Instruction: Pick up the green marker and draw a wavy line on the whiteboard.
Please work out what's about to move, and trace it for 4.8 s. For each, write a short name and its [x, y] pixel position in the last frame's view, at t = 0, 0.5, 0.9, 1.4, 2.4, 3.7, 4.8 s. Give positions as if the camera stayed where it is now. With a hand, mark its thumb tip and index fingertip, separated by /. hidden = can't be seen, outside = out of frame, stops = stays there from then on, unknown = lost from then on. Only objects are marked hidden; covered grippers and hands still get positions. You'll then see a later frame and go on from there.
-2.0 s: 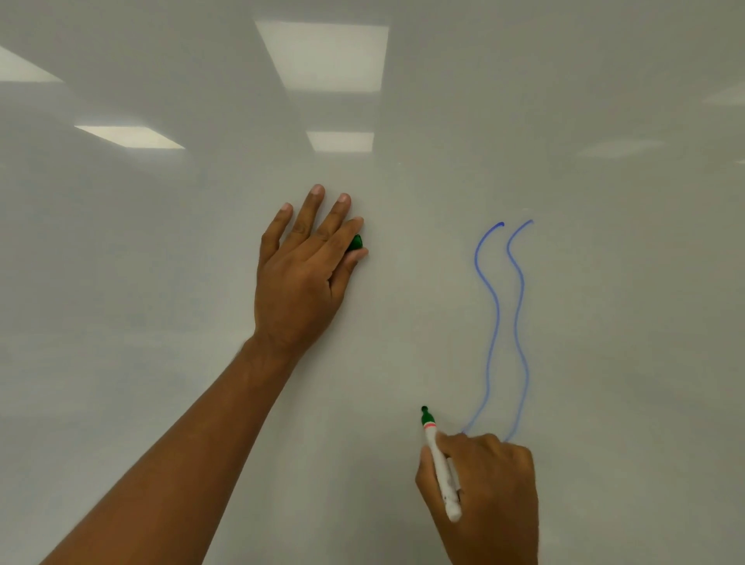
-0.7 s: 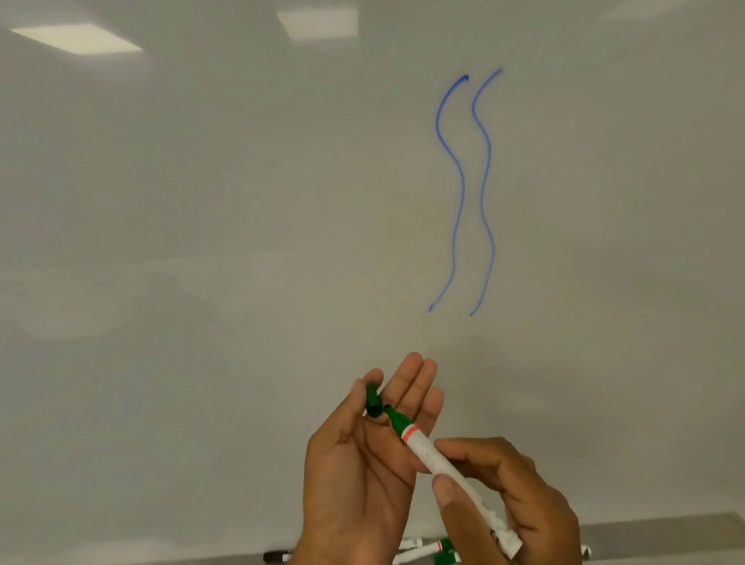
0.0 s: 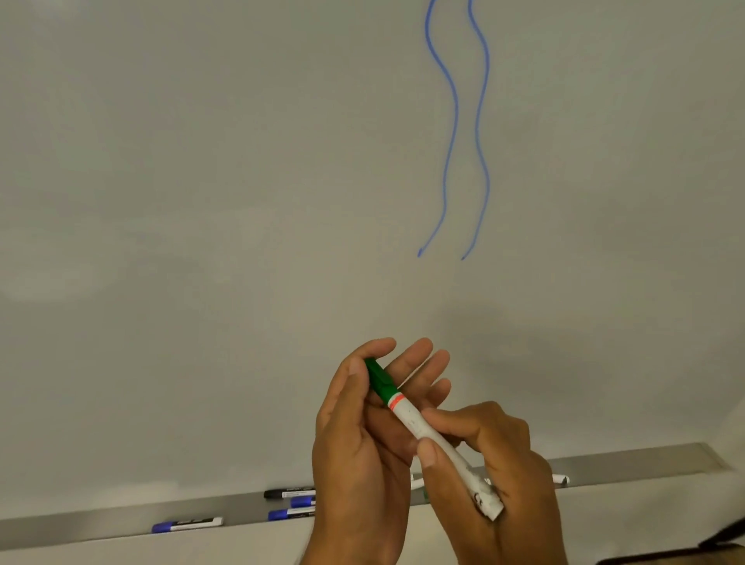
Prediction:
green marker with white barrel and red band: [434, 440] [451, 432] [445, 427] [452, 534] outside hidden hidden
green marker cap: [380, 379] [397, 380] [406, 398] [436, 485] outside hidden hidden
left hand: [362, 364]/[401, 348] [389, 375]/[418, 354] [401, 396]/[420, 378] [441, 486]/[438, 465] outside outside outside/[363, 513]
right hand: [439, 431]/[422, 432] [451, 429]/[441, 419] [483, 443]/[472, 432] outside/[453, 558] outside outside [412, 513]/[397, 491]

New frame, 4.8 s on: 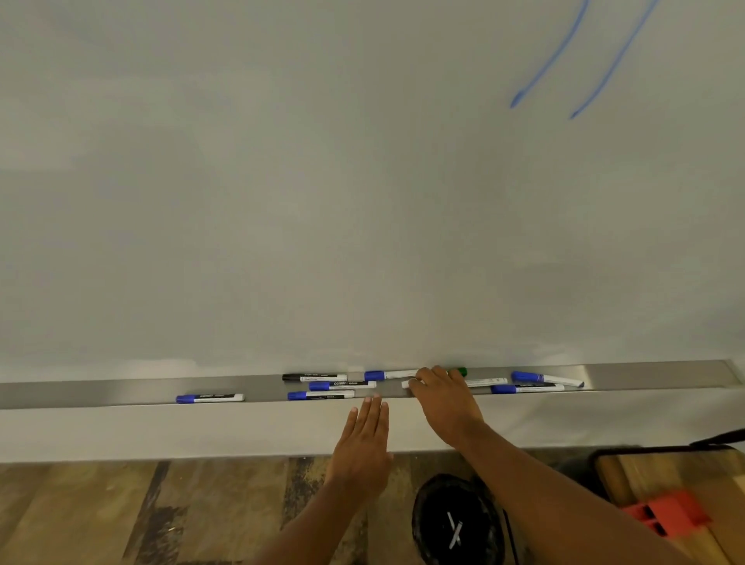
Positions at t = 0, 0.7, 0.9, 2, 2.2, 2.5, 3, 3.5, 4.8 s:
green marker with white barrel and red band: [435, 377] [436, 380] [432, 376] [491, 328] [496, 342] [495, 350] [552, 330] outside [498, 132]
green marker cap: [461, 372] [459, 373] [461, 367] [476, 292] [470, 289] [429, 233] [370, 148] outside outside
left hand: [391, 444]/[381, 400] [391, 443]/[381, 400] [392, 441]/[379, 398] [470, 281]/[472, 250] [461, 259]/[504, 258] [390, 198]/[439, 205] [384, 148]/[387, 126] outside outside
right hand: [429, 403]/[415, 383] [424, 397]/[413, 381] [414, 390]/[407, 372] [506, 314]/[470, 339] [524, 318]/[464, 340] [511, 333]/[466, 356] [571, 321]/[524, 302] unknown

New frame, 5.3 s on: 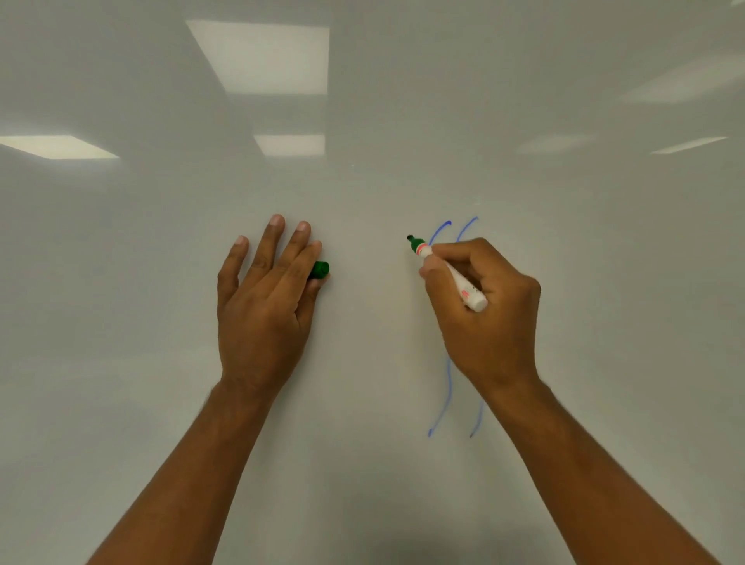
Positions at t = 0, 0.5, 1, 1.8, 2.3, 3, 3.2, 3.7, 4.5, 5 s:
green marker with white barrel and red band: [447, 274] [439, 359] [434, 473] [532, 563] outside outside outside outside outside outside
green marker cap: [319, 269] [320, 270] [320, 269] [400, 441] [438, 503] [464, 528] [467, 531] outside outside outside
left hand: [307, 270]/[300, 238] [305, 270]/[300, 238] [309, 271]/[303, 239] [396, 432]/[410, 410] [432, 489]/[456, 472] [446, 520]/[478, 493] [447, 523]/[477, 496] outside/[432, 535] outside outside
right hand: [433, 262]/[434, 260] [429, 357]/[430, 358] [424, 467]/[426, 464] [492, 563]/[491, 532] outside outside outside outside outside outside

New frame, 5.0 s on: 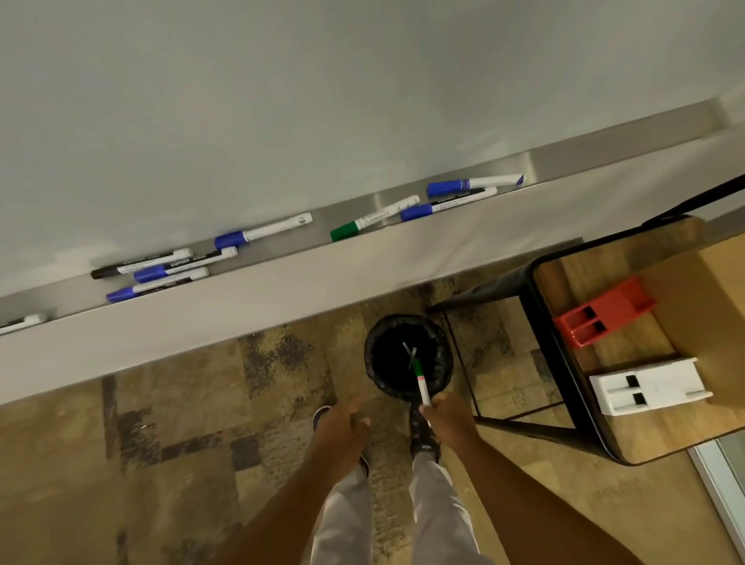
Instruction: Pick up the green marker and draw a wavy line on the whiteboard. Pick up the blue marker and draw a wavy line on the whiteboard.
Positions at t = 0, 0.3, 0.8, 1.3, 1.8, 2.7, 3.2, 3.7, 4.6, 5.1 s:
blue marker with black label: [157, 284] [157, 284] [157, 284] [157, 284] [157, 284] [172, 283] [78, 237] outside hidden hidden
blue marker cap: [120, 295] [120, 295] [120, 295] [120, 295] [120, 295] [144, 292] [43, 213] outside hidden hidden
left hand: [361, 421]/[361, 402] [356, 431]/[354, 410] [361, 397]/[358, 374] [329, 342]/[315, 307] [172, 329]/[126, 292] [112, 327]/[68, 281] outside/[18, 206] unknown
right hand: [419, 405]/[429, 411] [427, 379]/[434, 380] [425, 375]/[433, 358] [381, 337]/[385, 314] [210, 311]/[197, 275] [205, 306]/[179, 283] [89, 253]/[79, 251] unknown

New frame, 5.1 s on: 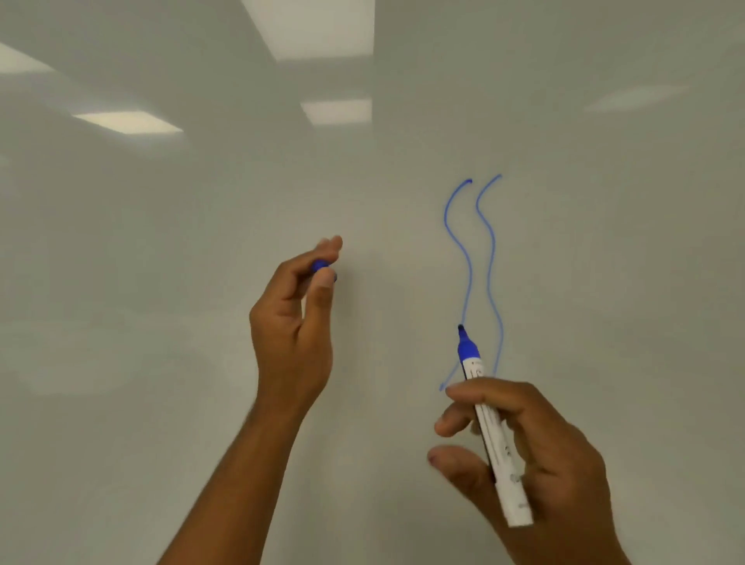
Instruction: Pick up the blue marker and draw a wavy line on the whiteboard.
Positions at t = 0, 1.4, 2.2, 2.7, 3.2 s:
blue marker with black label: [491, 429] [463, 376] [428, 216] [421, 361] [437, 415]
blue marker cap: [319, 267] [344, 233] stops
left hand: [322, 273]/[334, 258] [335, 231]/[329, 206] stops
right hand: [435, 453]/[449, 400] [446, 371]/[449, 367] [411, 206]/[417, 208] [418, 357]/[422, 360] [418, 411]/[420, 401]

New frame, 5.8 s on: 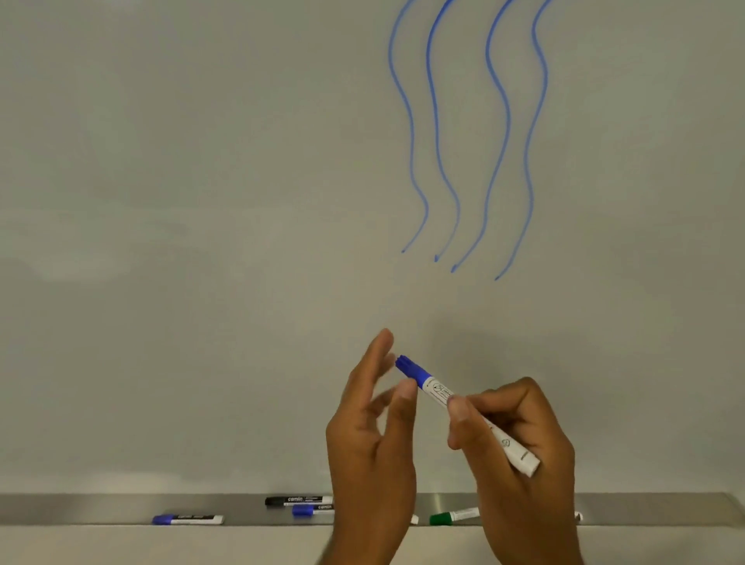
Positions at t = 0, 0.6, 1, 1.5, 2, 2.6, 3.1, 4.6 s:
blue marker with black label: [467, 416] [361, 477] [245, 504] [191, 503] [190, 511] stops
blue marker cap: [411, 369] [312, 468] [256, 483] [201, 497] [153, 510] [161, 509] [168, 509] [168, 509]
blue marker with black label: [319, 510] [319, 510] [319, 510] [319, 510] [319, 510] [319, 510] [307, 512] [443, 443]
left hand: [420, 378]/[401, 339] [367, 528]/[373, 482] [237, 539]/[258, 508] [166, 523]/[196, 497] [166, 524]/[204, 491] [180, 527]/[202, 496] [222, 526]/[226, 497] [414, 384]/[434, 387]
right hand: [465, 420]/[463, 407] [403, 468]/[395, 467] [353, 545]/[371, 508] outside/[360, 519] [339, 547]/[349, 520] [352, 531]/[341, 515] [353, 528]/[343, 507] [423, 435]/[400, 436]

